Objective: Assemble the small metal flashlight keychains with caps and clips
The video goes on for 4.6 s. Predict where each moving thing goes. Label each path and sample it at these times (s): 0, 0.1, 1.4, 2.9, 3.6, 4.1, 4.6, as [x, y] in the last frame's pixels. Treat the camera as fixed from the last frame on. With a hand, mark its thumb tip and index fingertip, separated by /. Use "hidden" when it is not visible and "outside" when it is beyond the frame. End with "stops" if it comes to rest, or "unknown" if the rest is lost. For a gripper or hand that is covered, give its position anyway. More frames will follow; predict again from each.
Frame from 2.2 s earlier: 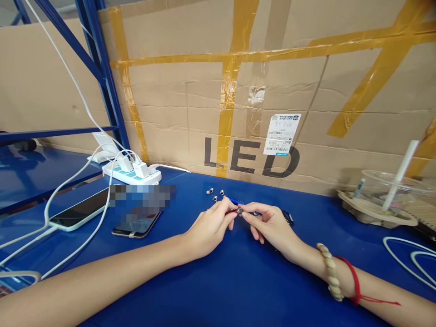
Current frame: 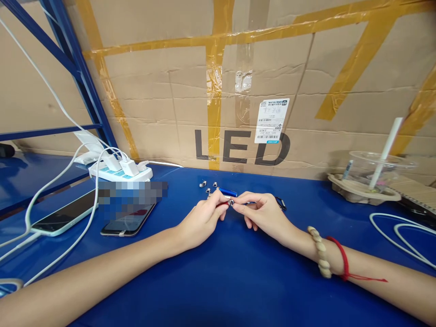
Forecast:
left hand: [226, 204]/[225, 211] [226, 206]/[226, 213] [227, 208]/[236, 206] [223, 202]/[230, 208] [228, 211]/[228, 213] [229, 213]/[227, 216] [229, 211]/[231, 207]
right hand: [233, 204]/[229, 206] [233, 205]/[230, 208] [228, 205]/[235, 216] [228, 203]/[226, 203] [230, 209]/[235, 215] [228, 206]/[238, 214] [226, 201]/[229, 207]

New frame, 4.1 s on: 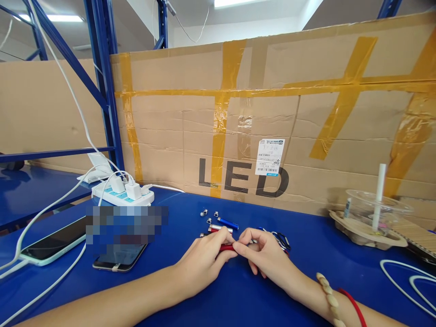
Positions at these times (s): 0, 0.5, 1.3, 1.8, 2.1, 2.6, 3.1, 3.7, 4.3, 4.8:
red metal flashlight body: [226, 248] [226, 245] [224, 239] [224, 238] [224, 239] [224, 241] [227, 248] [227, 247] [226, 243] [225, 238]
small silver end cap: [234, 246] [235, 241] [236, 234] [233, 237] [233, 238] [233, 241] [236, 249] [237, 250] [235, 245] [232, 238]
left hand: [233, 250]/[231, 253] [233, 248]/[234, 243] [230, 239]/[234, 240] [230, 238]/[234, 242] [231, 240]/[235, 241] [230, 242]/[236, 241] [232, 249]/[236, 254] [234, 248]/[235, 255] [232, 244]/[240, 242] [230, 238]/[235, 247]
right hand: [231, 242]/[242, 251] [230, 237]/[232, 243] [236, 228]/[233, 235] [235, 236]/[232, 237] [234, 239]/[231, 235] [233, 244]/[234, 246] [233, 255]/[243, 256] [236, 251]/[239, 258] [235, 246]/[232, 248] [233, 239]/[230, 238]

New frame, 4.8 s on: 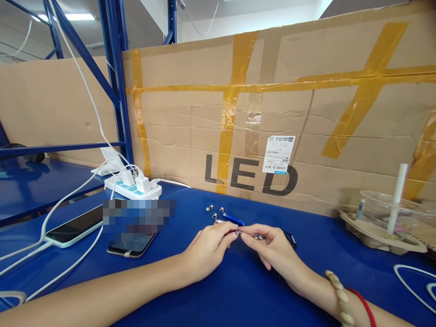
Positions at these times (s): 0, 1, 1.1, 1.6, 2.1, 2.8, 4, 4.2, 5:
red metal flashlight body: [231, 233] [231, 233] [232, 233] [231, 235] [232, 241] [233, 241] [231, 237] [232, 236] [234, 233]
small silver end cap: [238, 233] [239, 233] [239, 233] [239, 235] [241, 241] [241, 242] [239, 237] stops
left hand: [236, 233]/[241, 242] [234, 233]/[238, 238] [234, 233]/[239, 240] [237, 236]/[244, 236] [238, 243]/[243, 244] [236, 241]/[240, 247] [238, 238]/[245, 237] [238, 236]/[243, 235] [235, 233]/[238, 242]
right hand: [239, 234]/[235, 233] [239, 238]/[239, 233] [240, 237]/[240, 234] [240, 239]/[239, 244] [241, 246]/[245, 249] [240, 245]/[247, 252] [237, 238]/[247, 247] [237, 236]/[245, 245] [239, 238]/[239, 241]

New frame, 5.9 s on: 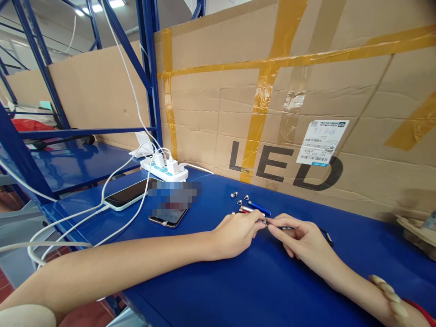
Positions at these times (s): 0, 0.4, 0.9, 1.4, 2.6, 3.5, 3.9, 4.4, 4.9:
red metal flashlight body: [260, 220] [261, 219] [262, 219] [262, 219] [262, 224] [265, 228] [266, 229] [268, 230] [270, 231]
small silver end cap: [266, 222] [267, 221] [268, 221] [268, 221] [270, 225] [271, 228] [271, 230] [273, 233] [276, 234]
left hand: [263, 222]/[264, 228] [264, 221]/[263, 230] [264, 220]/[264, 230] [266, 221]/[264, 232] [267, 223]/[267, 229] [266, 229]/[267, 231] [266, 231]/[265, 232] [268, 232]/[266, 235] [272, 233]/[268, 236]
right hand: [269, 226]/[265, 232] [268, 227]/[263, 228] [267, 224]/[269, 230] [268, 224]/[272, 230] [276, 224]/[271, 223] [269, 232]/[273, 237] [267, 232]/[273, 238] [272, 236]/[273, 238] [274, 238]/[274, 241]

